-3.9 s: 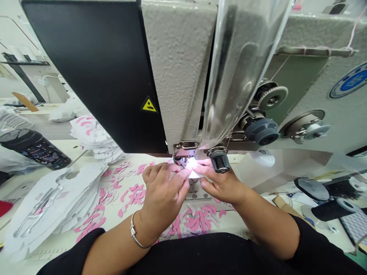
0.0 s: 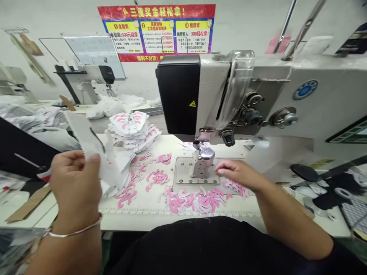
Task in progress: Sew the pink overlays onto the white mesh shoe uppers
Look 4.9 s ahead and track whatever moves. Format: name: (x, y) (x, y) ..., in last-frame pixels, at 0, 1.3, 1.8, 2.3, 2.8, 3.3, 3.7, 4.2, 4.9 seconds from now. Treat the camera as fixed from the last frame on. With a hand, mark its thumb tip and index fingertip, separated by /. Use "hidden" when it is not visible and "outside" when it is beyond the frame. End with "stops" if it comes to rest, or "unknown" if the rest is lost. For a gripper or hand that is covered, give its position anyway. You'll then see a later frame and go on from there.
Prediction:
white mesh shoe upper: (96, 149) (216, 159) (218, 159) (218, 159) (218, 159) (218, 159) (209, 155) stops
pink curved overlay: hidden hidden hidden (175, 196) (168, 177) (192, 169) (191, 152) (195, 156) (196, 157)
left hand: (104, 157)/(92, 157) (181, 151)/(178, 155) (173, 190)/(173, 189) (174, 194)/(173, 194) (169, 175)/(171, 172) (194, 175)/(191, 169) (192, 154)/(188, 156) (196, 157)/(190, 160) (198, 157)/(192, 159)
right hand: (215, 171)/(211, 169) (234, 144)/(232, 146) (241, 169)/(243, 175) (239, 172)/(239, 176) (241, 174)/(241, 181) (195, 173)/(197, 178) (206, 163)/(204, 159) (204, 163)/(202, 160) (207, 166)/(199, 166)

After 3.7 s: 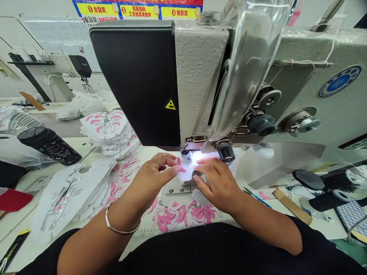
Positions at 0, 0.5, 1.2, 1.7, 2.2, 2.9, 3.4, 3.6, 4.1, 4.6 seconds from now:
white mesh shoe upper: (201, 167) (200, 165) (200, 166) (201, 166) (199, 165) (199, 166) (199, 165) (199, 165) (212, 164) (215, 164)
pink curved overlay: (179, 165) (185, 167) (186, 168) (188, 170) (193, 162) (192, 162) (193, 161) (192, 160) stops
left hand: (180, 167)/(175, 170) (186, 169)/(179, 173) (188, 169)/(181, 172) (191, 170)/(181, 171) (195, 162)/(189, 160) (194, 162)/(190, 161) (192, 162)/(188, 160) (192, 162)/(187, 158) (189, 159)/(186, 162) (190, 162)/(188, 164)
right hand: (198, 177)/(195, 173) (195, 175)/(193, 173) (199, 179)/(190, 180) (201, 180)/(192, 184) (201, 171)/(194, 173) (200, 172)/(193, 173) (200, 169)/(194, 170) (198, 169)/(194, 169) (198, 172)/(191, 163) (199, 173)/(192, 163)

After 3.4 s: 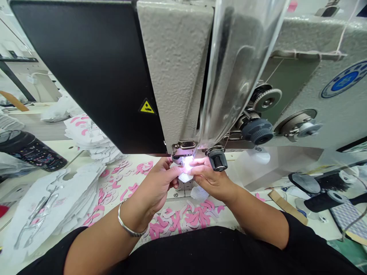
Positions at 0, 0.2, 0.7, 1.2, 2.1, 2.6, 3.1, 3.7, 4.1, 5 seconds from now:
white mesh shoe upper: (192, 170) (192, 169) (206, 168) (209, 168) (208, 175) (200, 171) (208, 169) stops
left hand: (185, 167)/(180, 164) (184, 167)/(179, 163) (181, 164)/(178, 168) (183, 167)/(180, 169) (181, 190)/(176, 195) (184, 175)/(176, 176) (177, 173)/(173, 176) (177, 194)/(173, 196) (178, 199)/(173, 204) (184, 213)/(182, 211)
right hand: (193, 175)/(187, 175) (191, 174)/(187, 174) (191, 177)/(184, 168) (192, 178)/(185, 168) (192, 176)/(188, 169) (202, 171)/(197, 168) (196, 204)/(196, 201) (195, 204)/(194, 201) (190, 206)/(186, 203) (194, 199)/(192, 198)

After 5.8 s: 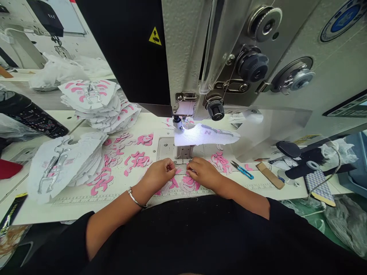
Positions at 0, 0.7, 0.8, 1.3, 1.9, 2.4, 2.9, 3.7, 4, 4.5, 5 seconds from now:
white mesh shoe upper: (204, 136) (204, 136) (204, 136) (197, 135) (195, 138) stops
pink curved overlay: (185, 167) (181, 168) (178, 168) (180, 136) (181, 137) (180, 136) (179, 136) (183, 134) stops
left hand: (175, 170)/(173, 172) (180, 168)/(177, 171) (177, 162)/(173, 166) (180, 131)/(174, 136) (181, 133)/(175, 136) (181, 133)/(175, 137) (183, 132)/(179, 135) (185, 131)/(181, 131) stops
right hand: (188, 173)/(188, 172) (181, 169)/(185, 174) (184, 169)/(183, 173) (194, 145)/(189, 137) (194, 147)/(188, 139) (195, 146)/(183, 138) (196, 146)/(184, 141) (199, 146)/(186, 139) stops

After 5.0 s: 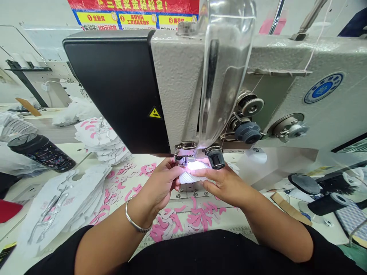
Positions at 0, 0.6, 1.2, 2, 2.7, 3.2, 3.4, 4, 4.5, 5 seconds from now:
white mesh shoe upper: (197, 170) (193, 170) (194, 169) (197, 168) (196, 164) (194, 187) (196, 186) (193, 178) stops
pink curved overlay: (187, 169) (186, 166) hidden hidden hidden (178, 199) (180, 199) (180, 202) (177, 208) (178, 207)
left hand: (186, 167)/(183, 167) (188, 184)/(194, 173) (184, 181)/(191, 172) (180, 173)/(182, 167) (187, 157)/(184, 153) (175, 205)/(179, 194) (164, 166)/(171, 165) (169, 179)/(162, 182) (122, 192)/(122, 193) (135, 173)/(132, 170)
right hand: (202, 182)/(190, 174) (207, 180)/(192, 173) (205, 182)/(189, 172) (195, 179)/(190, 167) (198, 176)/(190, 166) (212, 184)/(193, 171) (214, 185)/(194, 174) (198, 186)/(192, 171) (204, 191)/(196, 183) (209, 191)/(200, 184)

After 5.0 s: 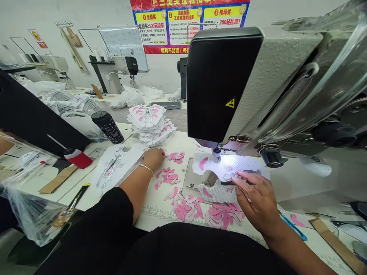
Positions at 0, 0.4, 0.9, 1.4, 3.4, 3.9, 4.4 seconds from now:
white mesh shoe upper: (228, 173) (227, 174) (235, 174) (229, 170) (229, 173) (225, 173) (224, 172)
pink curved overlay: (203, 163) (203, 163) (206, 162) (210, 157) hidden (206, 174) (208, 177)
pink curved overlay: (207, 193) (210, 195) hidden hidden (218, 195) (227, 199) (229, 193)
pink curved overlay: hidden (163, 149) (213, 200) (218, 168) (222, 169) stops
left hand: (166, 156)/(164, 152) (165, 150)/(163, 151) (214, 204)/(213, 203) (220, 164)/(213, 166) (222, 164)/(212, 163) (224, 163)/(219, 163) (224, 164)/(219, 163)
right hand: (239, 188)/(233, 178) (241, 187)/(235, 178) (217, 204)/(219, 211) (228, 182)/(227, 171) (234, 177)/(224, 174) (237, 173)/(227, 173) (236, 177)/(227, 172)

